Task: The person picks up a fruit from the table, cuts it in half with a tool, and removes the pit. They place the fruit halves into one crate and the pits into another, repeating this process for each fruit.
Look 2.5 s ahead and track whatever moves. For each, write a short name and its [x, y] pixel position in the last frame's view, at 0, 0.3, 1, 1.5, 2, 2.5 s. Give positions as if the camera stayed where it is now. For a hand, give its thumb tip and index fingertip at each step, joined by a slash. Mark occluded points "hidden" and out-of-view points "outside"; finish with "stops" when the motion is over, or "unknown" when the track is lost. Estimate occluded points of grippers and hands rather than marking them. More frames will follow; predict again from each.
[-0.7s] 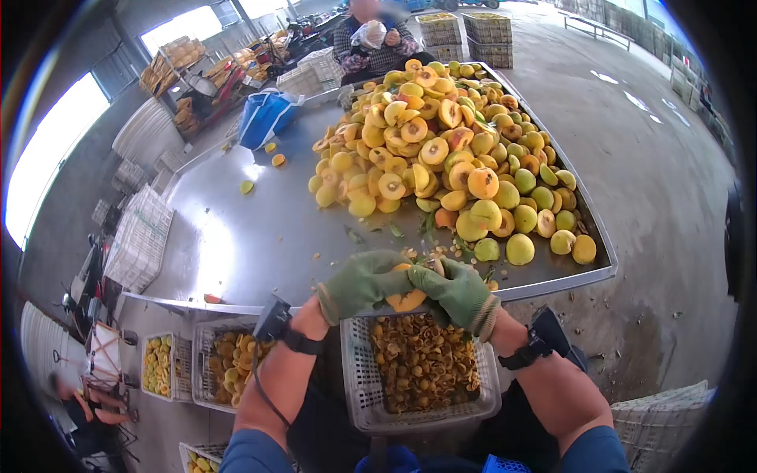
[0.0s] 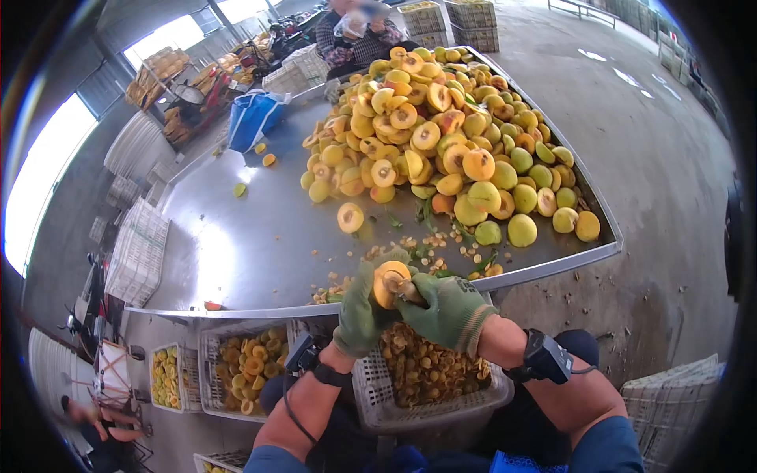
small metal pitting tool: [402, 287] [404, 297] [411, 301] [411, 302] [408, 300] [404, 303]
left hand: [368, 274]/[400, 262] [372, 273]/[398, 263] [410, 303]/[408, 271] [393, 275]/[409, 271] stops
right hand: [401, 299]/[415, 294] [404, 309]/[419, 304] [409, 315]/[418, 306] [414, 320]/[418, 310] [410, 317]/[409, 309] [405, 323]/[402, 318]

